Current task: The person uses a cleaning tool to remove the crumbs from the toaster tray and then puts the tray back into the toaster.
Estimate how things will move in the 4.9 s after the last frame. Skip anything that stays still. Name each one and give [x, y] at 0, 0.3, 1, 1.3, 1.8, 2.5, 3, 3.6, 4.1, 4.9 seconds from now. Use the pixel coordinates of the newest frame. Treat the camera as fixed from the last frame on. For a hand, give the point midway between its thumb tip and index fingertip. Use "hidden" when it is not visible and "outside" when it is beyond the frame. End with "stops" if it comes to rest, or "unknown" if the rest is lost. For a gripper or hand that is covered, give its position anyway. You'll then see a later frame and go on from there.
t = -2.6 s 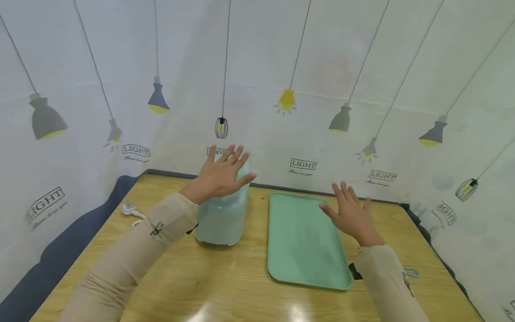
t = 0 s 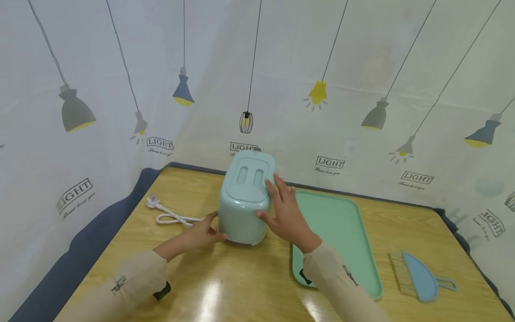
left hand: [223, 220] [226, 220] [227, 221] [228, 222] [226, 223] [225, 225] [227, 224] [226, 223] [227, 225] [228, 231]
right hand: [263, 194] [261, 195] [256, 201] stops

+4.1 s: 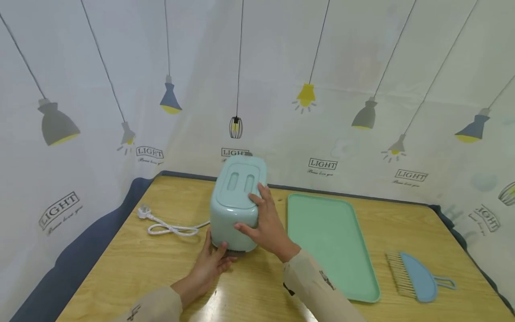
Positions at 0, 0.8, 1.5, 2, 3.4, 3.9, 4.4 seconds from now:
metal crumb tray with gray handle: [233, 254] [232, 254] [232, 257] [229, 263] hidden [224, 279] [221, 282]
left hand: [219, 232] [221, 238] [221, 243] [221, 258] unknown

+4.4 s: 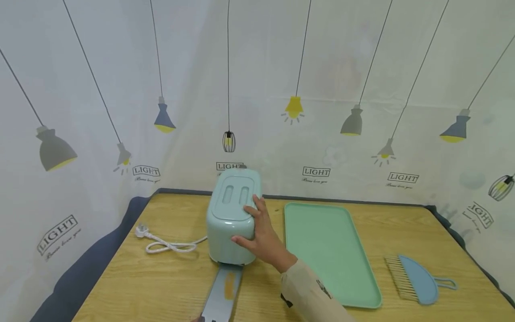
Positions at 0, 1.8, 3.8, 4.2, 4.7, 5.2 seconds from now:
metal crumb tray with gray handle: [222, 297] hidden [303, 270] [302, 269] stops
small blue hand brush: [417, 279] [417, 279] [417, 279] [414, 278] [413, 275] [407, 268]
right hand: [241, 219] [303, 198] unknown

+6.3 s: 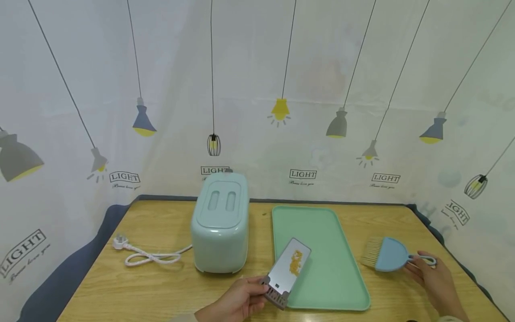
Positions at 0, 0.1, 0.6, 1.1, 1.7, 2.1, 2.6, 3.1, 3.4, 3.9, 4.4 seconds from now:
metal crumb tray with gray handle: [287, 271] [287, 271] [290, 272] [292, 271] [295, 266] [294, 264] [295, 262] [296, 263] [297, 263] [296, 264] [295, 269]
small blue hand brush: [389, 255] [389, 255] [388, 250] [373, 245] [345, 251] [326, 262] [316, 266] [313, 268] [312, 267] [312, 265] [317, 259]
left hand: [270, 276] [271, 276] [272, 276] [275, 275] [279, 271] stops
right hand: [406, 245] [407, 243] [406, 242] [390, 234] [359, 229] [336, 232] [323, 235] [318, 235] [312, 244] [314, 245] [319, 240]

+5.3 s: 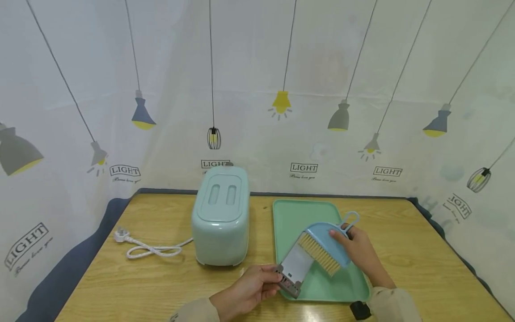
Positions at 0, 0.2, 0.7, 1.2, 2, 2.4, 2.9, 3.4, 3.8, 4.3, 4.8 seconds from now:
metal crumb tray with gray handle: [297, 265] [297, 265] [297, 267] [297, 268] [294, 265] [294, 265] [293, 264] [294, 263] [296, 258] [298, 252] [300, 252]
small blue hand brush: [327, 246] [328, 246] [330, 245] [330, 246] [334, 248] [339, 248] [345, 250] [345, 253] [339, 256] [327, 262] [321, 265]
right hand: [331, 230] [332, 230] [334, 231] [333, 230] [338, 231] [343, 232] [351, 234] [350, 234] [344, 237] [331, 241] [325, 243]

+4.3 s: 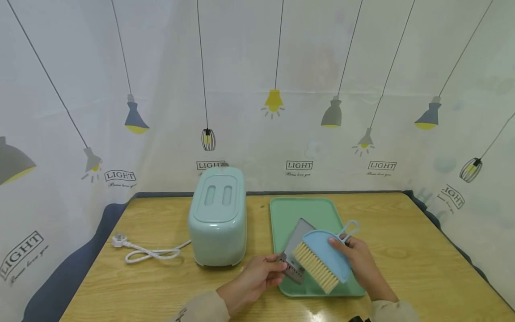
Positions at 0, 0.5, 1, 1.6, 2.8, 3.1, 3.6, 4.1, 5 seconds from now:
metal crumb tray with gray handle: [296, 250] [298, 249] [299, 253] [299, 256] [299, 262] [299, 262] [299, 262] [297, 260] [294, 256]
small blue hand brush: [325, 258] [319, 261] [317, 260] [320, 255] [330, 244] [332, 242] [340, 241] stops
left hand: [286, 254] [287, 255] [289, 257] [288, 261] [286, 267] [286, 267] [286, 266] [284, 264] [282, 261]
right hand: [328, 237] [322, 239] [321, 239] [325, 237] [337, 229] [340, 227] [345, 226] [352, 227] [346, 226]

